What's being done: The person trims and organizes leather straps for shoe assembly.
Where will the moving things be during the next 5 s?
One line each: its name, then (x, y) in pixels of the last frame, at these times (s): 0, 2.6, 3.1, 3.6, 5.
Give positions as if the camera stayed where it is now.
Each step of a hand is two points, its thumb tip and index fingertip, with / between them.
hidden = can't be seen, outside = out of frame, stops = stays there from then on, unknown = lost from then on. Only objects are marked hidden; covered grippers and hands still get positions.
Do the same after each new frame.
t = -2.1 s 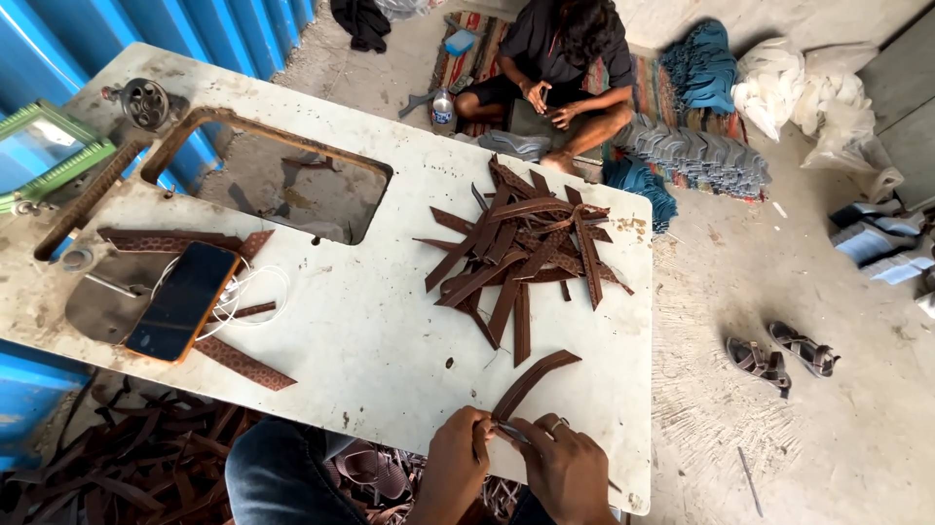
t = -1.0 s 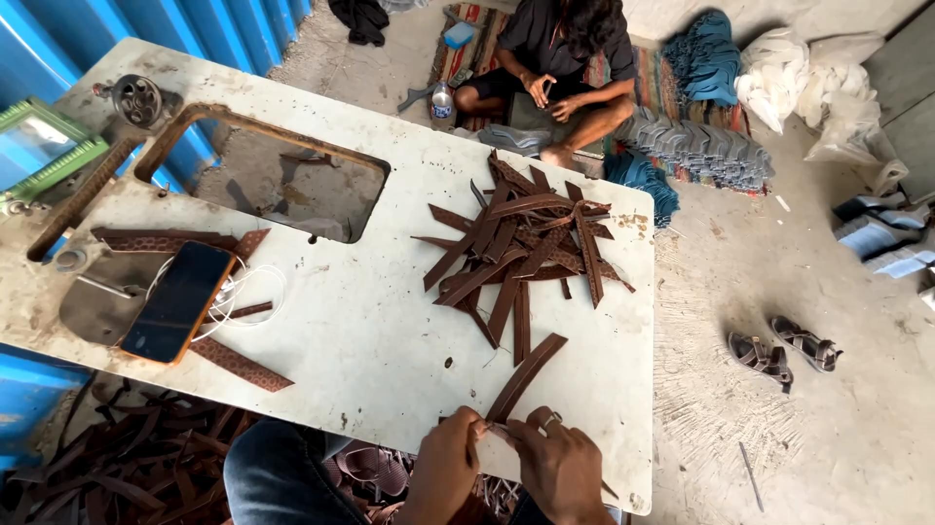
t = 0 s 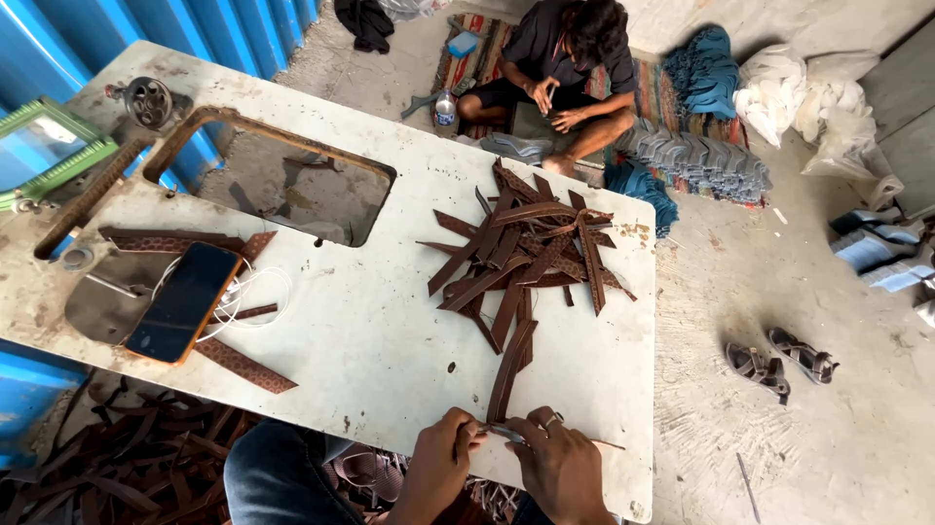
brown leather sandal strap: hidden (485, 408) (499, 414) (513, 420) (513, 404)
red-handled thread snips: (507, 433) hidden hidden hidden (537, 447)
left hand: (469, 425)/(473, 431) (481, 431)/(499, 427) (533, 428)/(529, 429) (503, 438)/(500, 421) (499, 421)/(496, 425)

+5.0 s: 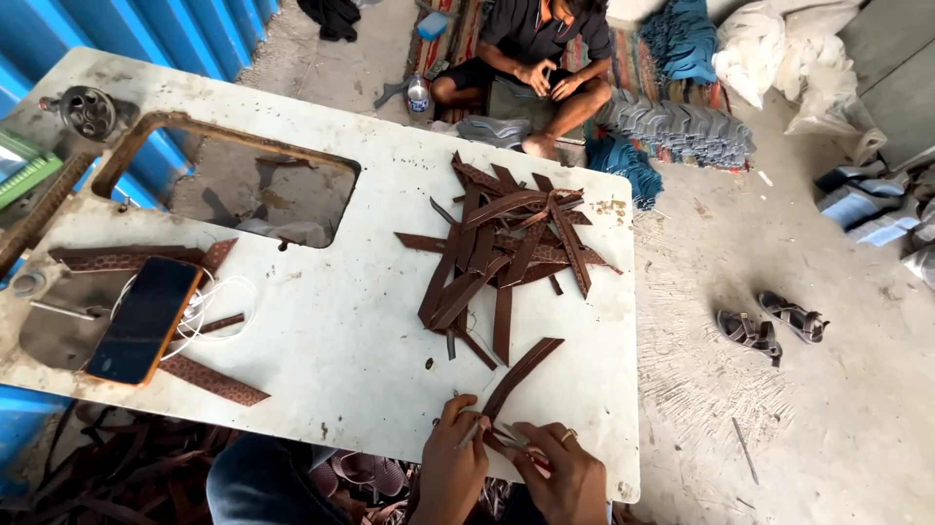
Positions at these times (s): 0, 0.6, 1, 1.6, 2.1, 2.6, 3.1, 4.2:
red-handled thread snips: (520, 446) (507, 433) (514, 434) (506, 427) (508, 431) (502, 428) (510, 434) (491, 434)
left hand: (483, 420)/(480, 424) (490, 422)/(484, 423) (484, 424)/(484, 424) (491, 438)/(484, 428) (482, 429)/(482, 428) (482, 431)/(480, 428) (474, 431)/(474, 427) (453, 420)/(459, 427)
right hand: (513, 447)/(520, 423) (514, 444)/(512, 425) (517, 441)/(518, 419) (512, 436)/(513, 419) (517, 435)/(517, 424) (508, 434)/(510, 424) (513, 442)/(514, 426) (495, 443)/(492, 428)

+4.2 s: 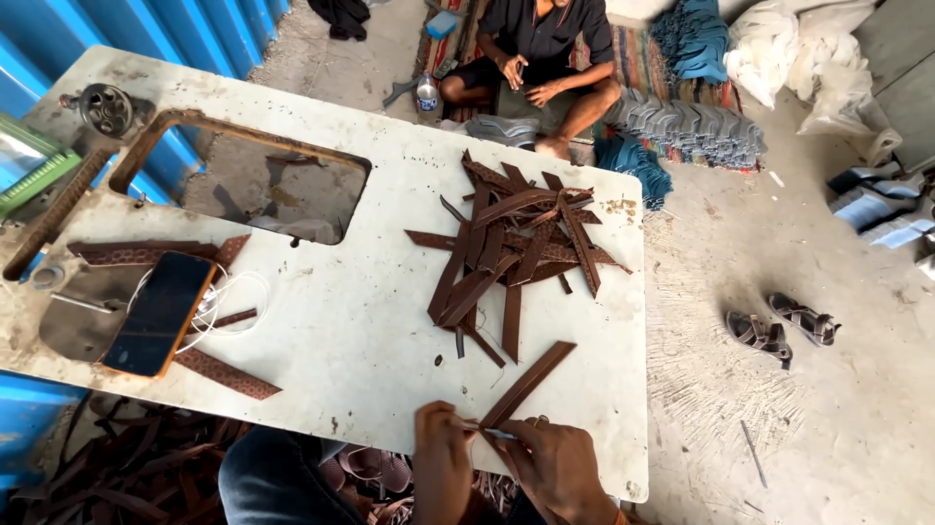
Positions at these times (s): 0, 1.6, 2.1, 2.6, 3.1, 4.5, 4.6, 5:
brown leather sandal strap: (511, 322) (511, 322) (525, 338) (499, 411) (577, 435) (519, 384) stops
red-handled thread snips: (498, 433) hidden hidden hidden hidden (557, 438) (547, 442) (552, 432)
right hand: (502, 442)/(499, 426) (488, 441)/(493, 421) (521, 341)/(522, 332) (543, 463)/(546, 457) (634, 449)/(606, 442) (537, 433)/(537, 432) (524, 441)/(519, 437) (536, 441)/(549, 411)

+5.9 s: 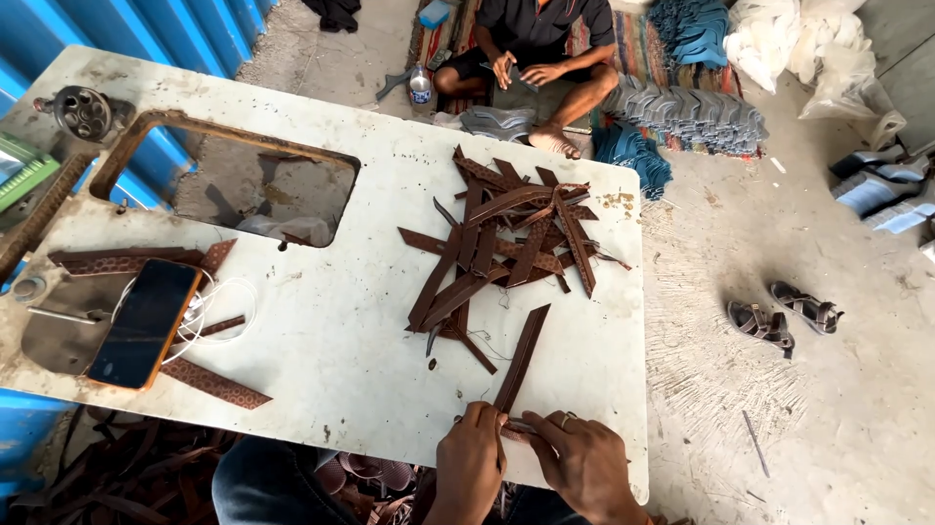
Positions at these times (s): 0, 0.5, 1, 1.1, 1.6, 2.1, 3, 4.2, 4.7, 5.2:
left hand: (501, 424)/(494, 421) (499, 419)/(491, 420) (497, 420)/(491, 422) (497, 420)/(490, 421) (496, 421)/(490, 423) (488, 425)/(482, 426) (484, 424)/(483, 427) (465, 413)/(472, 421) (482, 430)/(482, 425) (463, 417)/(472, 424)
right hand: (531, 436)/(528, 417) (526, 435)/(524, 419) (525, 432)/(523, 416) (525, 432)/(521, 417) (524, 434)/(527, 417) (527, 438)/(527, 423) (525, 441)/(521, 419) (514, 434)/(511, 419) stops

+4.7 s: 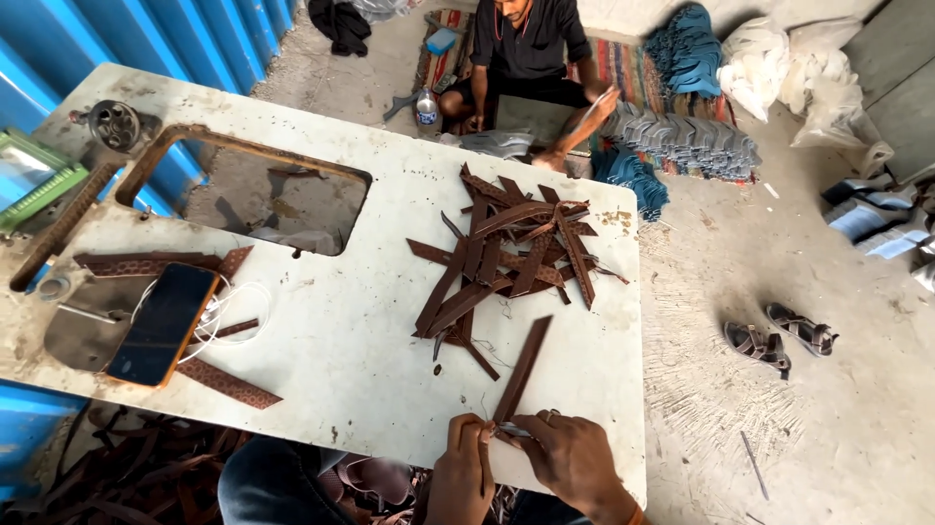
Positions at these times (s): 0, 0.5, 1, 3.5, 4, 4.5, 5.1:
brown leather sandal strap: (463, 340) (463, 340) (463, 340) (456, 329) (495, 428) (515, 414) (506, 395)
red-handled thread snips: (516, 432) (509, 427) (511, 435) (464, 349) (504, 404) (544, 460) (518, 411)
left hand: (484, 434)/(485, 429) (466, 421)/(475, 429) (468, 419)/(472, 428) unknown
right hand: (515, 436)/(512, 422) (513, 434)/(508, 423) (509, 440)/(505, 427) (468, 357)/(476, 338) (501, 474)/(493, 464) (544, 463)/(545, 437) (529, 428)/(533, 393)

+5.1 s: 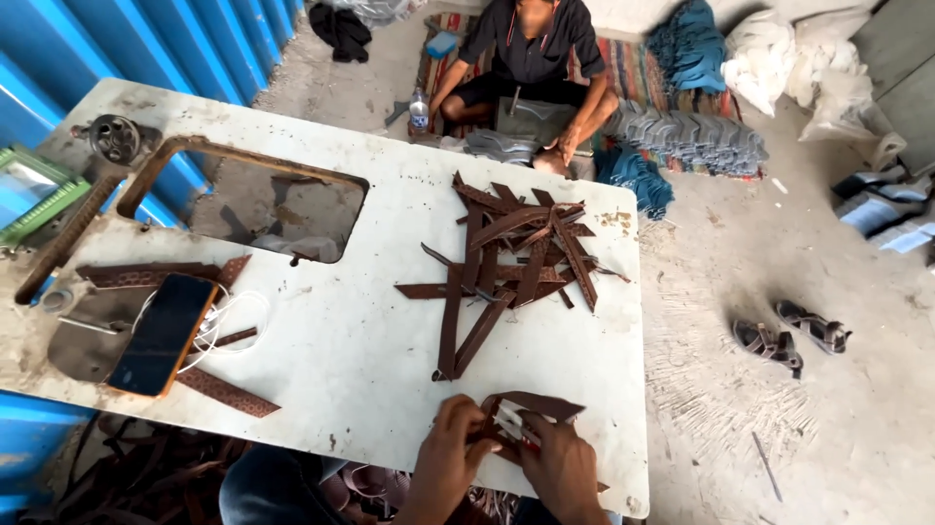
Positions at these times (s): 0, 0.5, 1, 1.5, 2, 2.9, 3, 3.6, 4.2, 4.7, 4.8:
brown leather sandal strap: (504, 411) (494, 411) (498, 416) (489, 412) (487, 414) stops
red-handled thread snips: (517, 427) (523, 440) (525, 447) (522, 451) (498, 440) stops
left hand: (500, 445)/(479, 411) (491, 449)/(483, 425) (484, 439)/(476, 435) (477, 432)/(473, 435) (476, 430)/(471, 431) (478, 447)/(472, 435) (475, 438)/(469, 434) (477, 439)/(469, 434) (471, 433)/(463, 434) (479, 445)/(471, 444) (469, 442)/(464, 440)
right hand: (529, 445)/(533, 408) (504, 448)/(510, 418) (533, 460)/(531, 433) (514, 451)/(515, 425) (510, 452)/(505, 432) (502, 445)/(500, 429) (509, 449)/(503, 433) stops

